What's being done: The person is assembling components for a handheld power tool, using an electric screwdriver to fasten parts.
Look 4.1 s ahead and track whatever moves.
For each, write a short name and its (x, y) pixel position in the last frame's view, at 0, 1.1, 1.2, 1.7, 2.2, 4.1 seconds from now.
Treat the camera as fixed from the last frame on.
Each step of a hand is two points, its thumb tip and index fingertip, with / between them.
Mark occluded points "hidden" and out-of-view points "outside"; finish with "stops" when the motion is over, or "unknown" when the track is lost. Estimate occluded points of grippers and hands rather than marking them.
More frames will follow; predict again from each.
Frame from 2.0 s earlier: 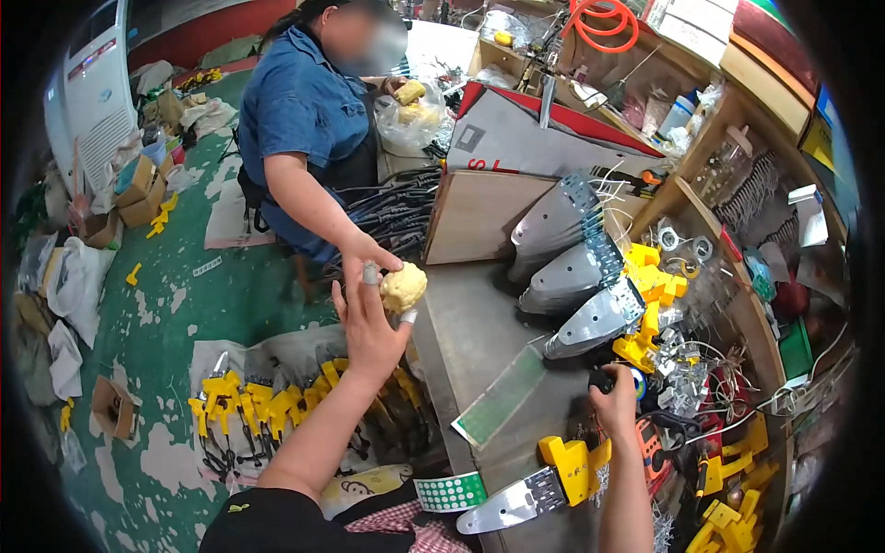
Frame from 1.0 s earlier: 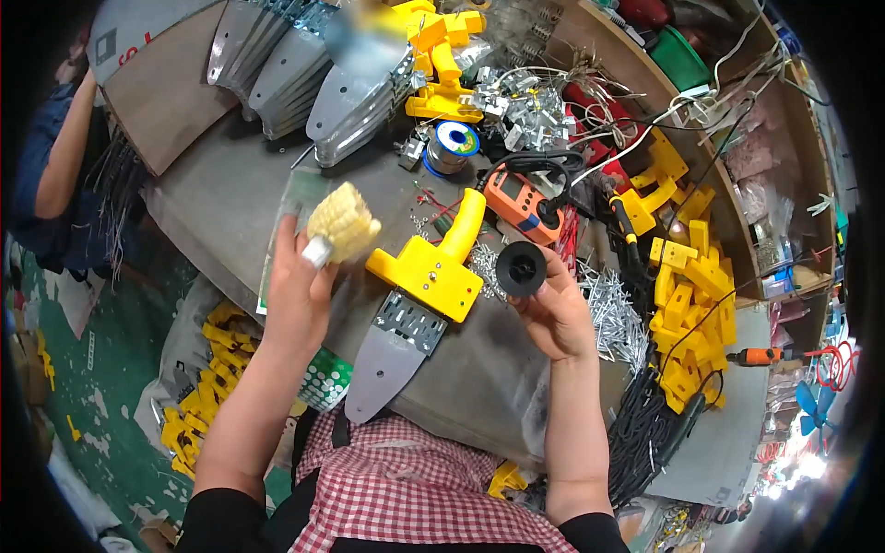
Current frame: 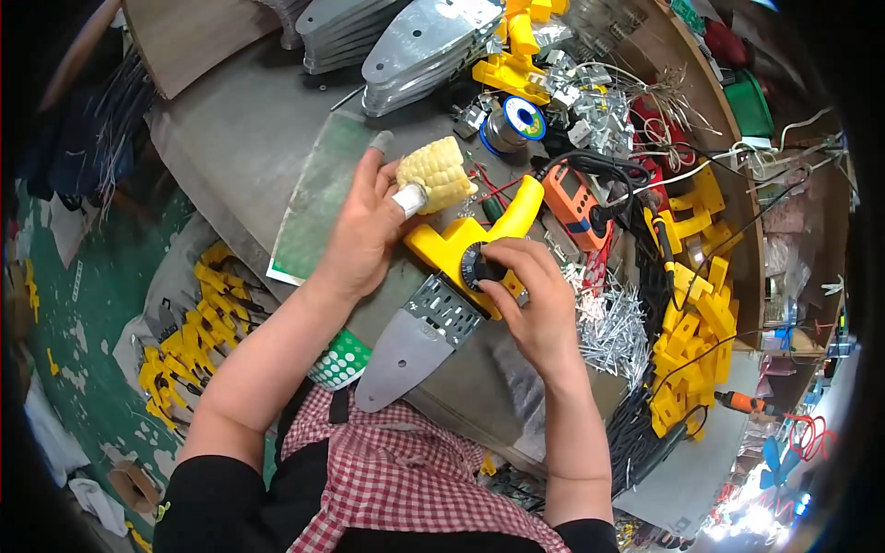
piece of corn on the cob: (434, 176) (443, 177) (440, 178) (446, 318) hidden (546, 545)
left hand: (411, 185)/(391, 145) (420, 199)/(395, 147) (422, 195)/(395, 144) (438, 348)/(377, 192) outside/(605, 551) outside/(536, 443)
right hand: (490, 287)/(496, 251) (487, 283)/(491, 252) (483, 280)/(486, 253) (479, 289)/(479, 253) (479, 270)/(465, 246) (598, 200)/(600, 201)

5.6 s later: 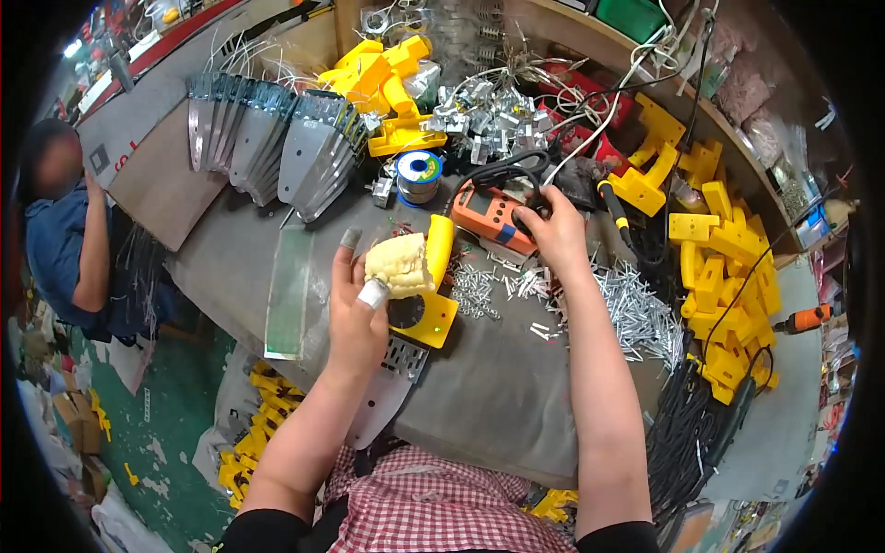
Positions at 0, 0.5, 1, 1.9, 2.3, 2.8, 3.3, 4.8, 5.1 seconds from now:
piece of corn on the cob: (400, 265) (393, 260) (367, 248) (382, 276) (429, 338) hidden hidden (471, 538) (510, 533)
black power cord with plug: (512, 173) (506, 164) (506, 164) (513, 168) (509, 166) (512, 174) (513, 165) (512, 190) (509, 202)
left hand: (375, 280)/(358, 231) (360, 275)/(361, 230) (315, 272)/(361, 237) (335, 275)/(354, 241) (410, 344)/(384, 268) outside/(460, 509) outside/(488, 501) outside/(467, 492) outside/(499, 459)
right hand: (521, 210)/(534, 196) (488, 246)/(499, 221) (406, 322)/(406, 288) (540, 217)/(550, 201) (514, 272)/(520, 250) (522, 223)/(539, 197) (519, 209)/(535, 193) (525, 229)/(535, 220) (521, 256)/(533, 236)

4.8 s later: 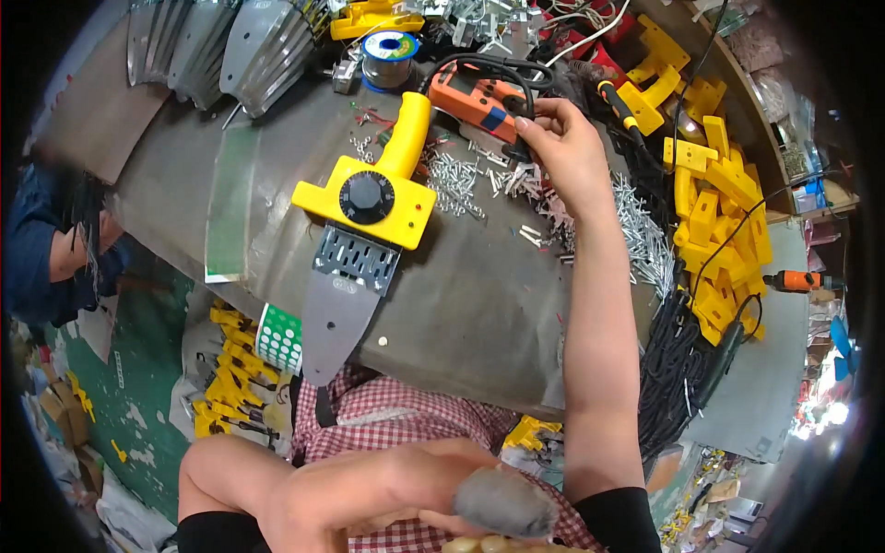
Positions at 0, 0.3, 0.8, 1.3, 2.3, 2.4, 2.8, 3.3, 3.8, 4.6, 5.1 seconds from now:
piece of corn on the cob: (505, 546) (545, 517) (493, 337) (474, 304) (547, 384) (549, 386) (543, 387) (541, 390) (540, 395) hidden hidden
black power cord with plug: (505, 75) (500, 89) (504, 90) (478, 31) stops
thin strip of corn husk: hidden hidden (505, 419) (479, 405) hidden hidden hidden hidden hidden hidden hidden
left hand: outside/(500, 482) outside/(513, 404) (451, 359)/(450, 279) (448, 369)/(392, 234) (365, 355)/(392, 320) (372, 352)/(400, 320) (374, 348)/(398, 326) outside/(509, 527) outside (423, 421)/(431, 395) (419, 406)/(424, 389)
right hand: (518, 119)/(528, 112) (511, 151)/(524, 132) (517, 151)/(538, 123) (514, 403)/(519, 260) (530, 433)/(559, 347) (533, 432)/(561, 350) (527, 431)/(555, 353) (522, 433)/(554, 351) (513, 445)/(552, 359) outside outside

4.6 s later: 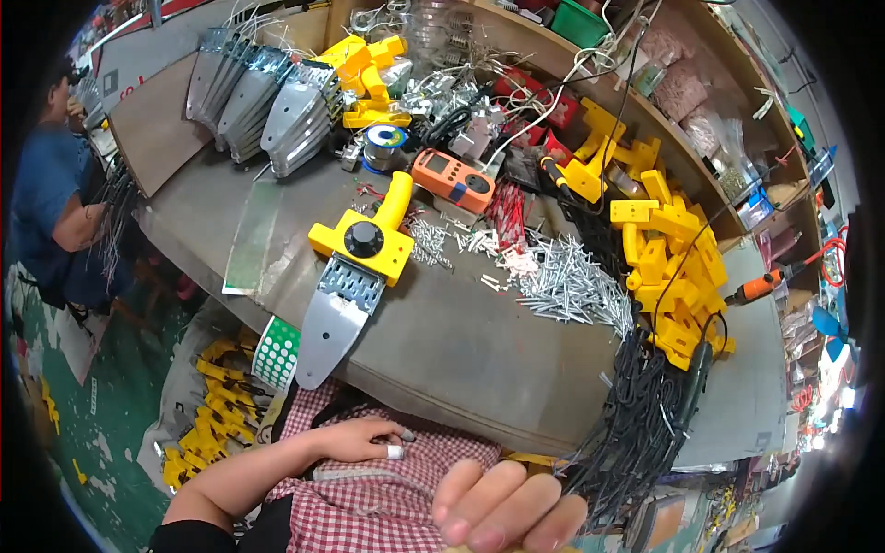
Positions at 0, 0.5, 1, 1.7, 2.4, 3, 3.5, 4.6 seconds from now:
piece of corn on the cob: hidden hidden hidden (568, 538) (520, 332) (453, 353) (440, 357) (388, 332)
left hand: (398, 456)/(406, 436) (395, 443)/(400, 431) (392, 445)/(399, 428) (397, 474)/(415, 445) (417, 444)/(427, 374) (402, 351)/(429, 324) (391, 347)/(431, 329) (339, 340)/(398, 311)
right hand: outside (618, 535)/(597, 539) outside/(625, 547) outside/(644, 541) (484, 375)/(540, 309) (427, 397)/(470, 318) (418, 405)/(449, 323) (445, 370)/(457, 358)

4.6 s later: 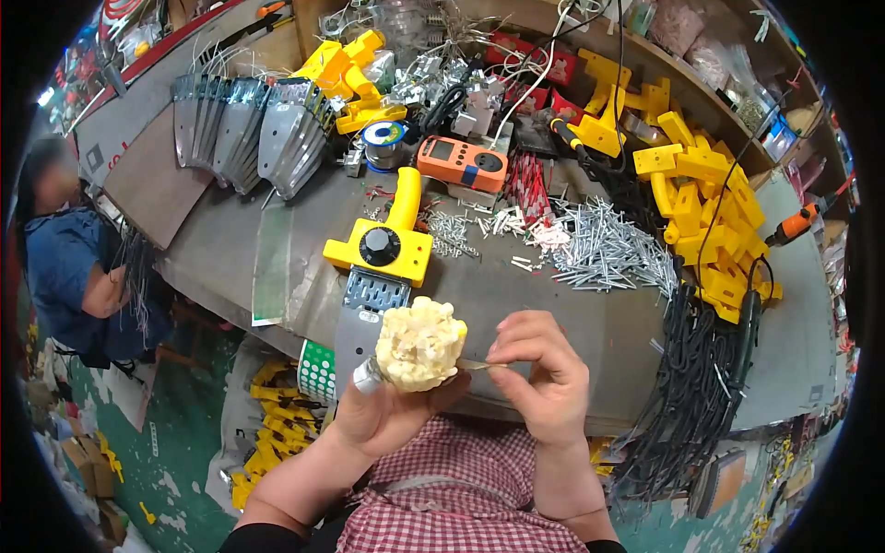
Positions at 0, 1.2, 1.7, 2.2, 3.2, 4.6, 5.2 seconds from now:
piece of corn on the cob: (419, 344) (338, 427) (229, 449) (240, 434) (237, 429) (231, 355) (260, 296)
thin strip of corn husk: (474, 365) (400, 362) hidden hidden hidden hidden hidden
left hand: (366, 365)/(428, 317) (284, 470)/(348, 344) (221, 490)/(234, 394) (230, 465)/(249, 396) (220, 455)/(254, 391) (207, 329)/(221, 305) (234, 281)/(258, 265)
right hand: (485, 373)/(495, 361) (418, 368)/(416, 356) (233, 337)/(231, 331) (242, 261)/(248, 253) (302, 259)/(305, 249) outside outside

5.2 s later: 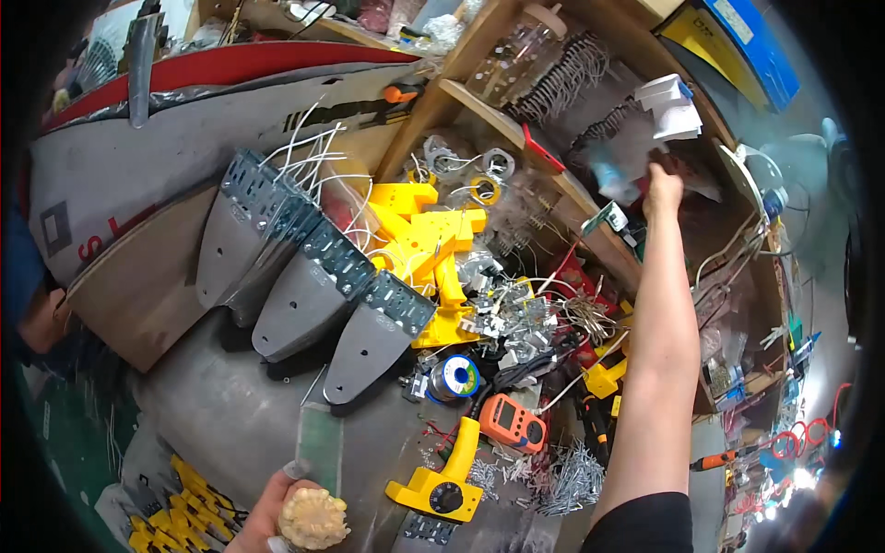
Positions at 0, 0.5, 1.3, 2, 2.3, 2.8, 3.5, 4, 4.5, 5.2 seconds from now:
piece of corn on the cob: (312, 518) (324, 518) (341, 526) (385, 509) (439, 495) outside hidden hidden hidden hidden
white paper tissue: (673, 113) (687, 129) (514, 323) (592, 326) (553, 551) outside outside outside outside hidden
left hand: (283, 501)/(289, 461) (312, 530)/(303, 465) (331, 530)/(327, 475) (374, 525)/(372, 457) (439, 524)/(424, 450) outside unknown
right hand: (652, 156)/(656, 149) (633, 157)/(648, 133) (520, 280)/(528, 271) (657, 300)/(661, 262) (590, 544)/(594, 525) outside outside outside outside outside

